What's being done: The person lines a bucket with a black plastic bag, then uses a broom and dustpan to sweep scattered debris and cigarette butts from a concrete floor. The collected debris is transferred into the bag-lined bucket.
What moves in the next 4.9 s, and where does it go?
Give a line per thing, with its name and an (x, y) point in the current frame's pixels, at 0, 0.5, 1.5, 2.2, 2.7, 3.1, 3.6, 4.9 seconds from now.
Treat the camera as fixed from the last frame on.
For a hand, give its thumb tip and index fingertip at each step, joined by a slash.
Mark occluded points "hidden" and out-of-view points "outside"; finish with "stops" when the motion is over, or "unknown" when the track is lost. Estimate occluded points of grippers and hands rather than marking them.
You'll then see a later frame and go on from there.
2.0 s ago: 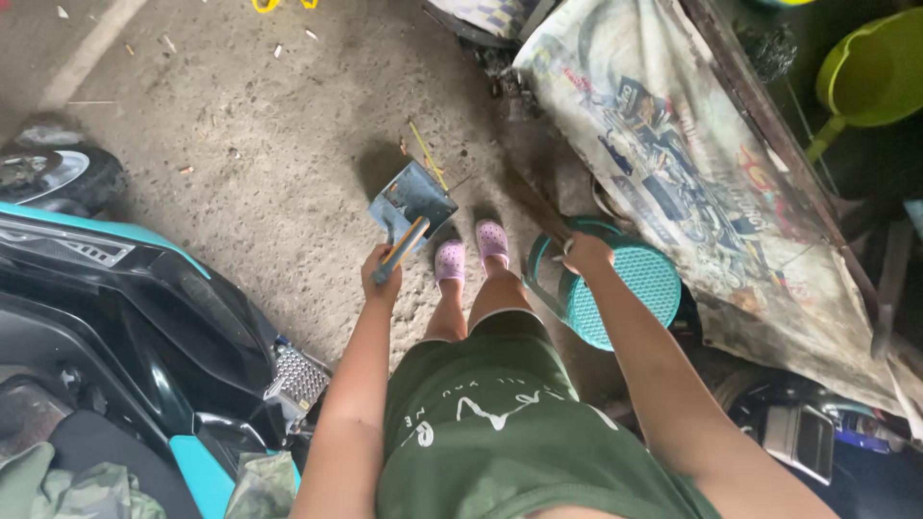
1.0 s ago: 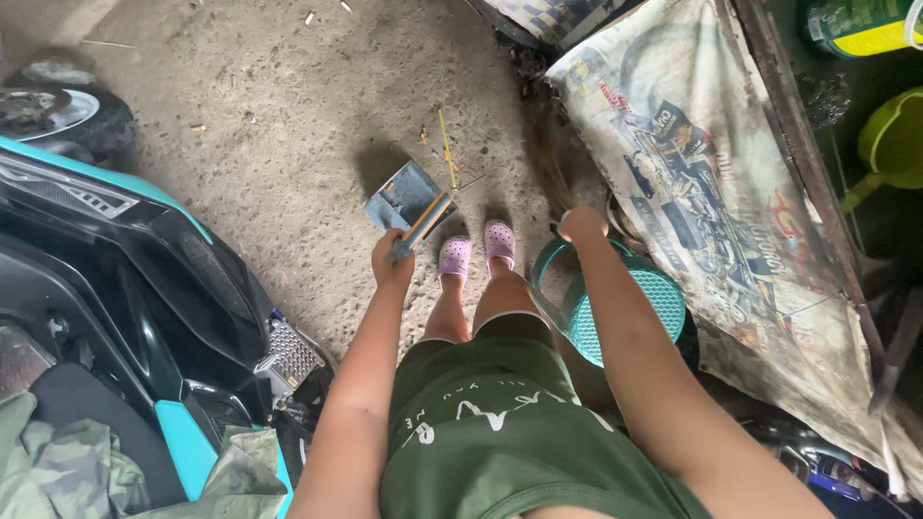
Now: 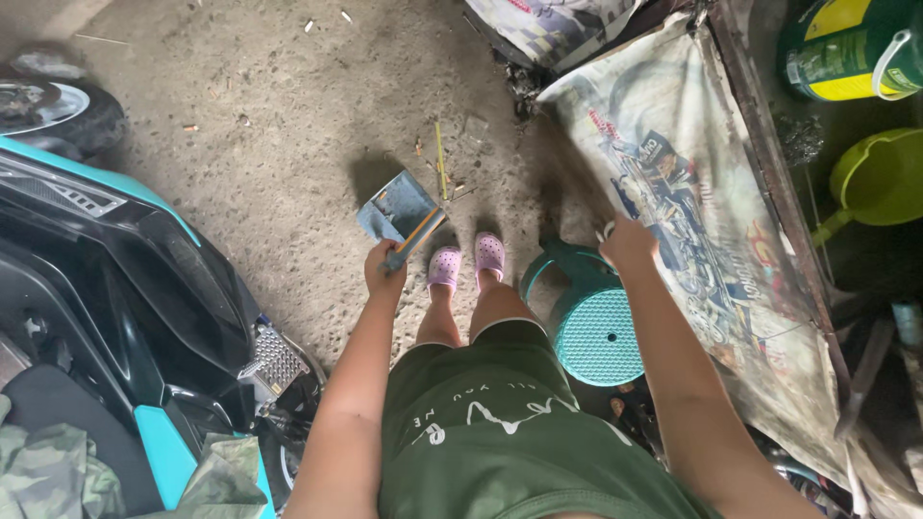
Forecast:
blue long-handled dustpan: (401, 213) (399, 211) (396, 218) (396, 217) (387, 221) (381, 229) (376, 233) (374, 235)
brown stick broom: (583, 180) (566, 188) (562, 174) (544, 162) (465, 226) (460, 140) (449, 226) (452, 262)
yellow drinking straw: (440, 160) (440, 160) (440, 160) (440, 160) (412, 173) (381, 208) (365, 213) (379, 215)
left hand: (399, 245)/(398, 246) (395, 248)/(394, 251) (395, 251)/(394, 254) (395, 254)/(395, 255) (383, 260)/(382, 259) (367, 274)/(367, 272) (357, 278)/(357, 274) (357, 275)/(356, 272)
right hand: (605, 237)/(617, 215) (597, 242)/(599, 225) (596, 239)/(603, 202) (580, 216)/(581, 193) (519, 264)/(517, 242) (499, 208)/(505, 184) (509, 273)/(503, 247) (496, 318)/(499, 289)

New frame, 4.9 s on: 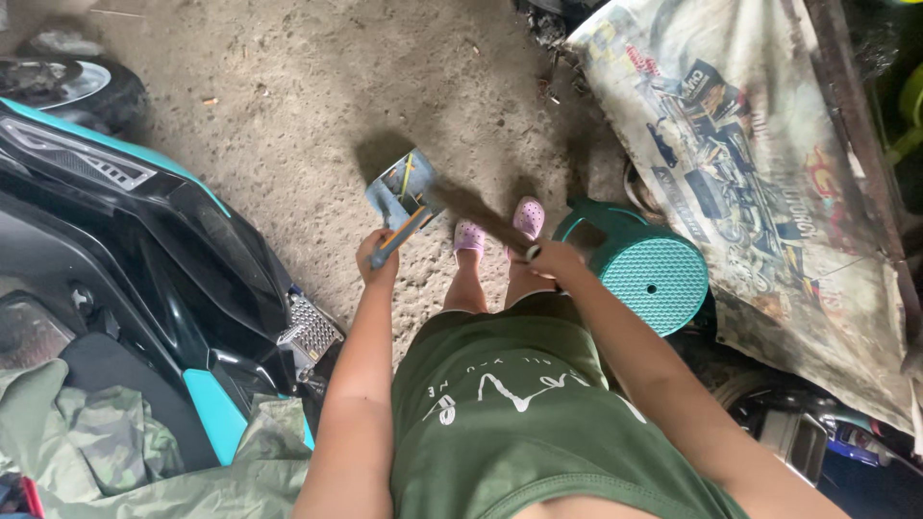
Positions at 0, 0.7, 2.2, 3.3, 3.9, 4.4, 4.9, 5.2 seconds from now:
blue long-handled dustpan: (405, 192) (422, 180) (402, 188) (372, 89) (247, 7) (248, 12) (238, 13) (233, 7)
brown stick broom: (485, 218) (540, 188) (488, 171) (461, 49) outside outside outside outside
yellow drinking straw: (405, 176) (419, 165) (397, 168) (359, 74) outside outside outside outside
left hand: (391, 233)/(389, 231) (391, 234)/(394, 233) (360, 231)/(370, 240) (316, 124)/(318, 136) (234, 50)/(251, 68) (240, 54)/(248, 62) (246, 56)/(244, 57) (240, 52)/(242, 52)
right hand: (533, 271)/(533, 243) (581, 241)/(582, 223) (537, 228)/(542, 206) (541, 106)/(543, 69) outside (431, 8)/outside (397, 1)/outside outside

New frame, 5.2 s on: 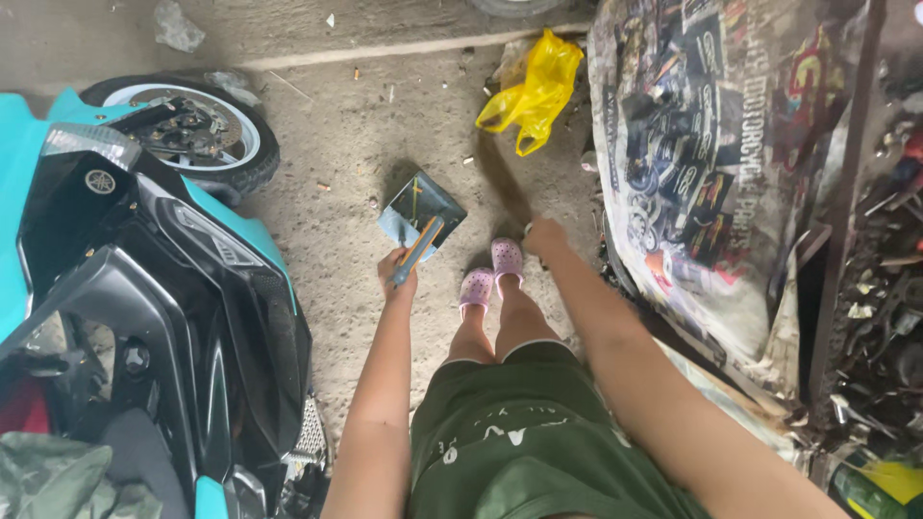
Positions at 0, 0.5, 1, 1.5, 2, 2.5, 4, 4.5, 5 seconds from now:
blue long-handled dustpan: (421, 216) (426, 220) (454, 140) (444, 132) (420, 117) (414, 111) (391, 140) (386, 168) (379, 194)
brown stick broom: (505, 183) (505, 207) (605, 117) (503, 158) (605, 79) (571, 108) (473, 164) (496, 195) (520, 136)
yellow plastic bag: (535, 91) (535, 91) (535, 91) (438, 138) (429, 130) (429, 128) (404, 163) (405, 176) (403, 189)
blue snack wrapper: hidden hidden hidden (522, 75) (522, 75) (483, 120) (479, 129) (474, 149) (453, 169)
crumpled clear plastic: (512, 62) (512, 62) (512, 62) (512, 62) (512, 62) (474, 82) (437, 155) (429, 159) (429, 159)
yellow drinking straw: (415, 198) (432, 157) (450, 113) hidden hidden hidden hidden hidden hidden
left hand: (408, 251)/(408, 248) (402, 223)/(398, 226) (428, 160)/(423, 168) (430, 139)/(424, 146) (407, 133)/(403, 141) (411, 125)/(405, 137) (369, 167)/(369, 168) (363, 186)/(364, 187) (359, 214)/(358, 211)
right hand: (527, 240)/(533, 233) (543, 270)/(547, 241) (597, 171)/(616, 163) (543, 215)/(539, 203) (594, 126)/(606, 115) (604, 168)/(612, 147) (512, 221)/(518, 198) (506, 233)/(514, 229) (542, 199)/(551, 179)

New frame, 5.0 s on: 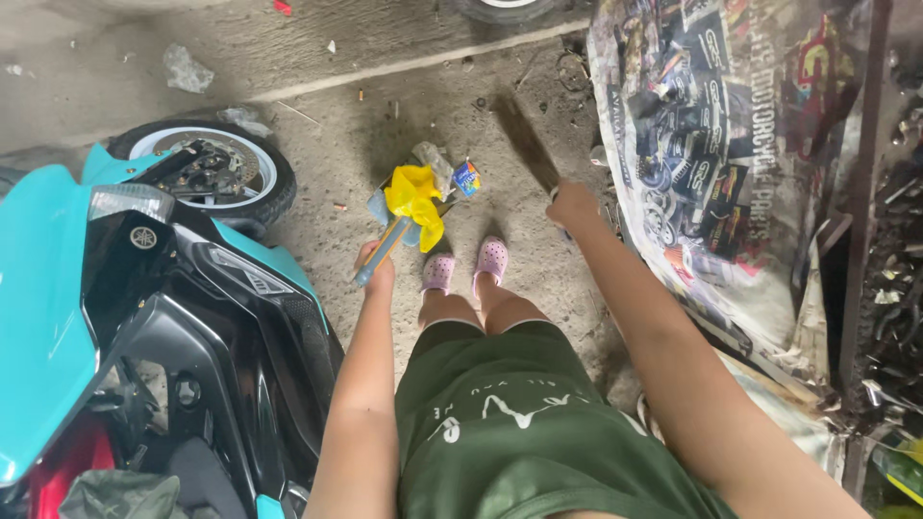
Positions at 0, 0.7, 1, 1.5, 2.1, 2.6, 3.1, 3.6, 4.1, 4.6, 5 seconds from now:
blue long-handled dustpan: (397, 216) (382, 231) (371, 239) (356, 250) (329, 288) (324, 291) (326, 297) (326, 293) (330, 288) (333, 290) (349, 307)
brown stick broom: (529, 147) (501, 219) (474, 231) (434, 268) (421, 222) (381, 248) (349, 249) (369, 208) (394, 251) (393, 267) (461, 237)
yellow plastic bag: (415, 200) (398, 215) (386, 226) (367, 236) (330, 288) (323, 296) (322, 295) (321, 296) (327, 294) (330, 293) (347, 311)
blue snack wrapper: (466, 179) (466, 179) (455, 182) (401, 220) (365, 252) (363, 260) (364, 263) (363, 259) (366, 258) (368, 262) (377, 270)
crumpled clear plastic: (433, 163) (433, 163) (433, 163) (402, 186) (363, 230) (364, 233) (366, 233) (367, 234) (370, 235) (370, 238) (371, 250)
left hand: (380, 237)/(379, 234) (364, 250)/(365, 248) (369, 253)/(366, 251) (343, 265)/(345, 268) (321, 324)/(322, 323) (320, 324)/(318, 323) (328, 322)/(326, 320) (328, 317)/(327, 317) (336, 326)/(331, 322) (338, 332)/(334, 327) (349, 344)/(345, 342)
right hand: (556, 206)/(562, 186) (526, 285)/(538, 259) (477, 278)/(487, 274) (470, 323)/(474, 296) (441, 263)/(452, 262) (422, 285)/(429, 258) (396, 272)/(398, 265) (417, 240)/(411, 218) (453, 291)/(445, 260) (442, 309)/(443, 274) (485, 279)/(496, 254)

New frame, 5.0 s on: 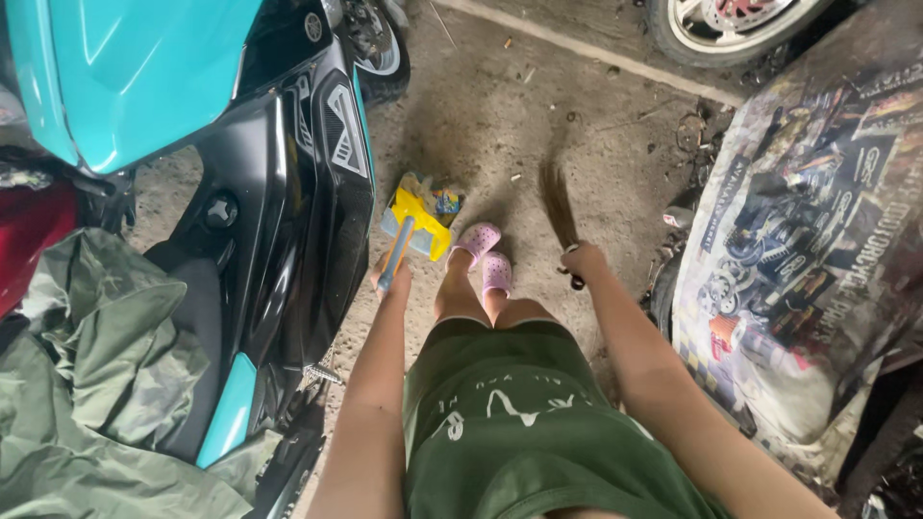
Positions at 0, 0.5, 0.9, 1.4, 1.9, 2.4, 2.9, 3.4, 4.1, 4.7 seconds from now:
blue long-handled dustpan: (421, 218) (413, 229) (407, 236) (404, 234) (397, 238) (406, 248) (399, 269) (390, 274) (411, 263) (489, 359)
brown stick broom: (558, 209) (493, 231) (474, 209) (440, 260) (456, 231) (434, 275) (468, 266) (449, 262) (440, 289) (495, 420)
yellow plastic bag: (418, 221) (413, 232) (404, 242) (396, 247) (393, 248) (399, 260) (391, 279) (386, 287) (404, 275) (476, 363)
blue snack wrapper: (448, 202) (435, 211) (432, 215) (426, 223) (422, 233) (432, 244) (426, 265) (417, 270) (441, 258) (520, 371)
crumpled clear plastic: (420, 189) (409, 202) (403, 211) hidden hidden hidden hidden hidden hidden hidden
left hand: (403, 253)/(398, 250) (401, 267)/(397, 267) (398, 278)/(398, 274) (390, 279)/(389, 274) (386, 278)/(388, 275) (381, 278)/(378, 274) (380, 289)/(381, 286) (385, 293)/(380, 287) (383, 307)/(381, 301) (440, 374)/(436, 357)
right hand: (562, 257)/(578, 241) (545, 287)/(544, 258) (504, 268)/(509, 256) (475, 309)/(482, 291) (480, 282)/(485, 272) (462, 327)/(465, 310) (498, 318)/(503, 292) (474, 301)/(476, 287) (478, 345)/(477, 325) (490, 485)/(503, 457)

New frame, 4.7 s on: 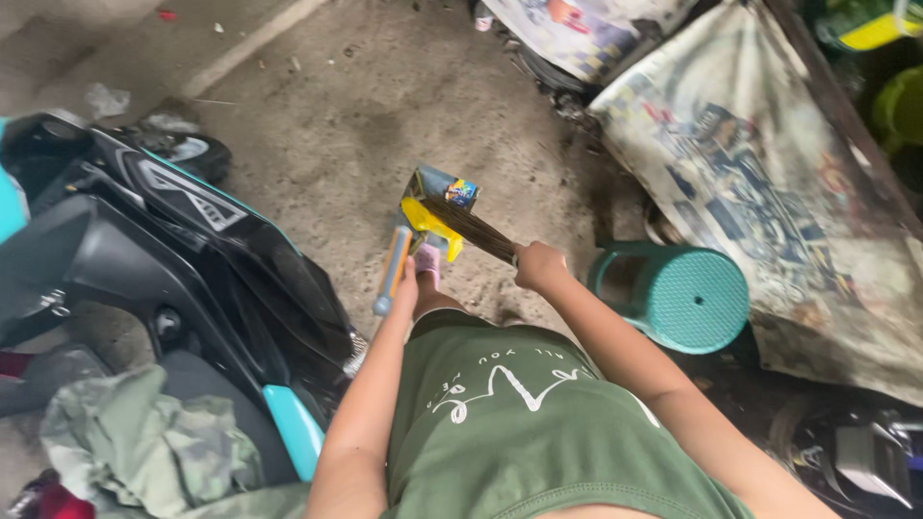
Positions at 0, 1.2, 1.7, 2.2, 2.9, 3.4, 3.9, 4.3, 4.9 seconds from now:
blue long-handled dustpan: (434, 211) (539, 368) (590, 421) outside outside outside outside outside outside
brown stick broom: (472, 231) (603, 424) (656, 483) outside outside outside outside outside outside
yellow plastic bag: (430, 223) (536, 387) (587, 439) outside outside outside outside outside outside
blue snack wrapper: (461, 192) (567, 354) (619, 410) outside outside outside outside outside hidden
left hand: (412, 257)/(406, 256) (517, 416)/(498, 400) (559, 464)/(548, 447) outside outside outside outside outside outside
right hand: (525, 275)/(515, 250) (661, 480)/(658, 450) outside/(703, 508) outside outside outside outside outside outside

